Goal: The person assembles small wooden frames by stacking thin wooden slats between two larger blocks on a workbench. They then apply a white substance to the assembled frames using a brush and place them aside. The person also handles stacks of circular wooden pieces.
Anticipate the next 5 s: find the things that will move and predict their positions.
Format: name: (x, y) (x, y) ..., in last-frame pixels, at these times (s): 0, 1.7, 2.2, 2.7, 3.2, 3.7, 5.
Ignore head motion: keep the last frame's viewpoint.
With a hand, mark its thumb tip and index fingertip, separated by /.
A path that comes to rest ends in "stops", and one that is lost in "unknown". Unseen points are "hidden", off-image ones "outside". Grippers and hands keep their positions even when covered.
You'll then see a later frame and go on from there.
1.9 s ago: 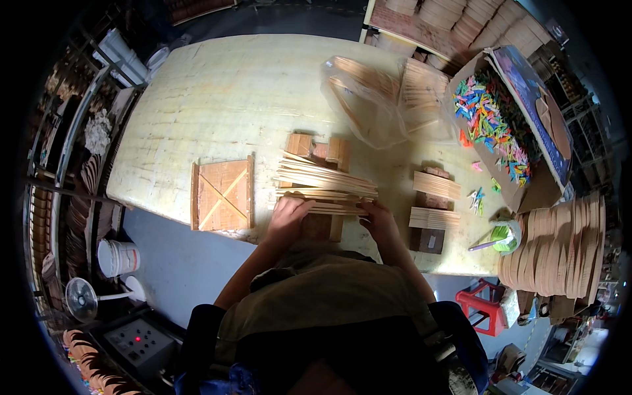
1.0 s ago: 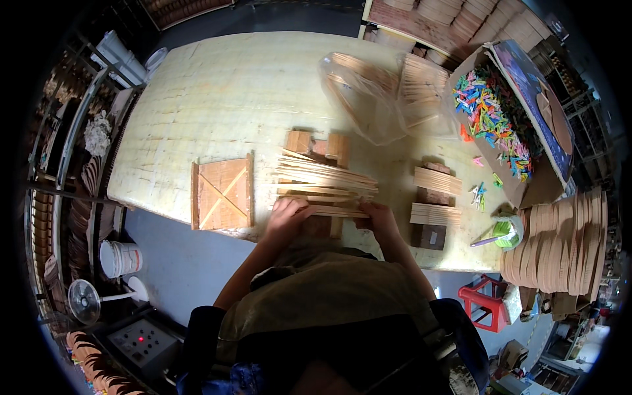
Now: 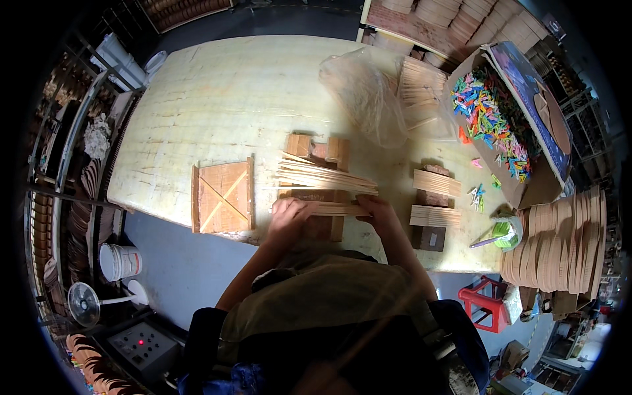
right hand: (364, 198)/(358, 198) (370, 198)/(364, 198) (370, 194)/(361, 194) (370, 194)/(365, 195) (368, 193)/(363, 193) (372, 200)/(368, 203) (370, 210)/(365, 204)

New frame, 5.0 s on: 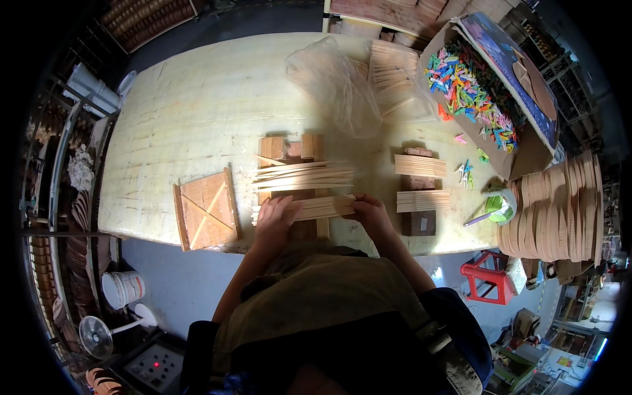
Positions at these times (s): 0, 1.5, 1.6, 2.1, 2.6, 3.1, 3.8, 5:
left hand: (295, 224)/(300, 205) (288, 222)/(295, 202) (288, 222)/(297, 203) (290, 228)/(295, 206) (264, 200)/(254, 180) (228, 202)/(239, 186) (286, 184)/(290, 175) (280, 191)/(285, 188)
right hand: (354, 202)/(349, 197) (307, 186)/(305, 158) (301, 185)/(297, 154) (349, 170)/(358, 154) (363, 193)/(357, 189) (359, 188)/(355, 174) (343, 176)/(341, 184) (346, 177)/(338, 180)

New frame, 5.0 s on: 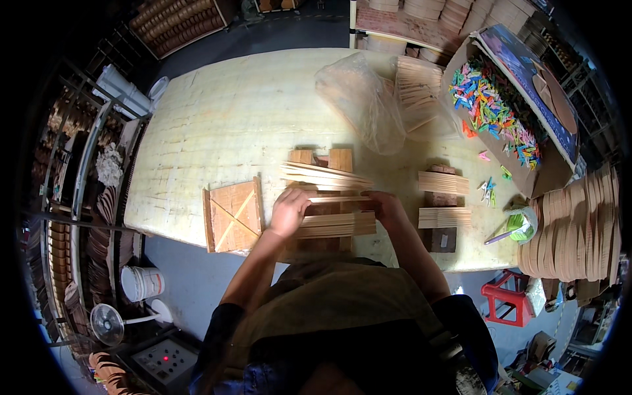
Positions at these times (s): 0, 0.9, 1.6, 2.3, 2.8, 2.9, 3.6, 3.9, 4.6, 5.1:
left hand: (307, 202)/(312, 199) (307, 200)/(316, 193) (305, 203)/(315, 194) (304, 200)/(316, 189) (303, 202)/(321, 188) (305, 201)/(320, 188) (305, 200)/(317, 185) stops
right hand: (371, 192)/(363, 195) (372, 178)/(368, 183) (370, 183)/(367, 186) (369, 175)/(366, 180) (369, 176)/(367, 180) (368, 175)/(366, 179) (366, 173)/(365, 175) (368, 164)/(363, 172) (365, 169)/(363, 171) (363, 168)/(361, 169)

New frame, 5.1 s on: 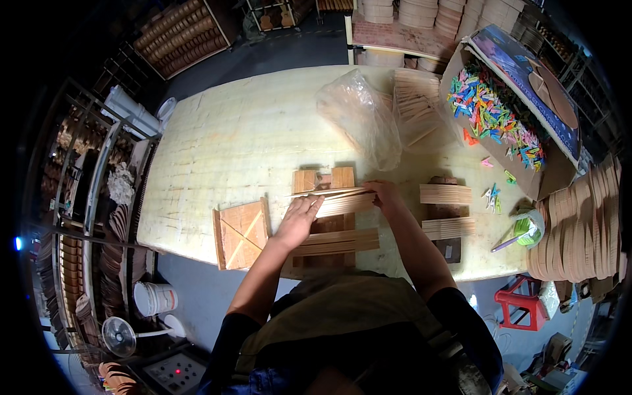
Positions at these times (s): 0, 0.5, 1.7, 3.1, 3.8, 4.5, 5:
right hand: (366, 185)/(364, 185) (362, 184)/(363, 186) (376, 199)/(370, 191) (382, 174)/(378, 168) (378, 205)/(388, 185) (406, 236)/(415, 224) (354, 261)/(364, 231)

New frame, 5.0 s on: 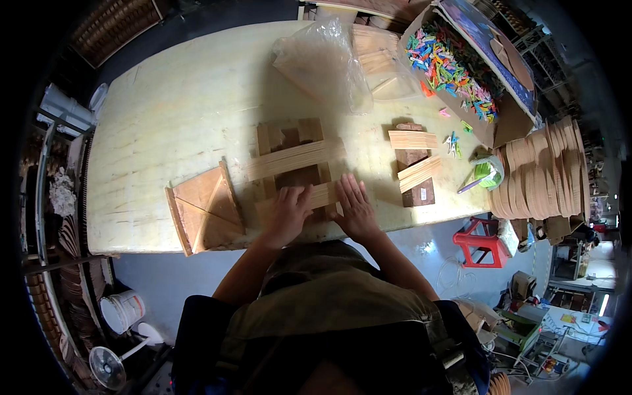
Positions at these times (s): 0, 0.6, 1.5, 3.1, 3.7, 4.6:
bundle of long wooden slats: (299, 200) (306, 197) (396, 183) (455, 188) (454, 187) (472, 184)
purple and white toothbrush: (475, 184) (475, 184) (496, 188) (490, 176) (497, 180) (495, 198)
left hand: (310, 213)/(311, 188) (303, 209)/(306, 189) (403, 196)/(404, 175) (461, 180)/(467, 189) (459, 180)/(465, 190) (478, 176)/(484, 185)
right hand: (331, 216)/(340, 183) (353, 198)/(368, 169) (498, 199)/(498, 197) (485, 183)/(487, 180) (493, 191)/(494, 190) (493, 207)/(496, 201)

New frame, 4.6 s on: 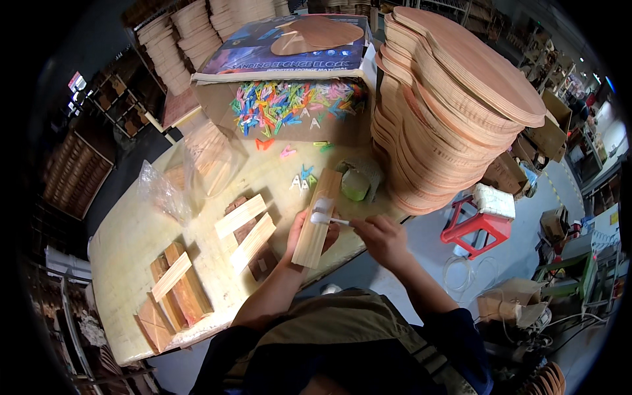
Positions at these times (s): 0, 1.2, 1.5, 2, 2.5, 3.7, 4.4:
bundle of long wooden slats: (318, 218) (294, 229) (291, 232) (290, 234) (284, 229) (284, 227) (267, 219)
purple and white toothbrush: (340, 221) (322, 202) (319, 211) (345, 176) (315, 213) (327, 168) (294, 249)
left hand: (311, 209)/(333, 210) (279, 227)/(309, 225) (275, 233)/(305, 230) (274, 236)/(303, 229) (267, 229)/(296, 221) (270, 226)/(297, 218) (254, 213)/(279, 205)
right hand: (362, 226)/(359, 218) (341, 204)/(340, 196) (343, 206)/(342, 199) (357, 196)/(357, 189) (334, 224)/(333, 215) (340, 189)/(339, 183) (314, 251)/(312, 244)

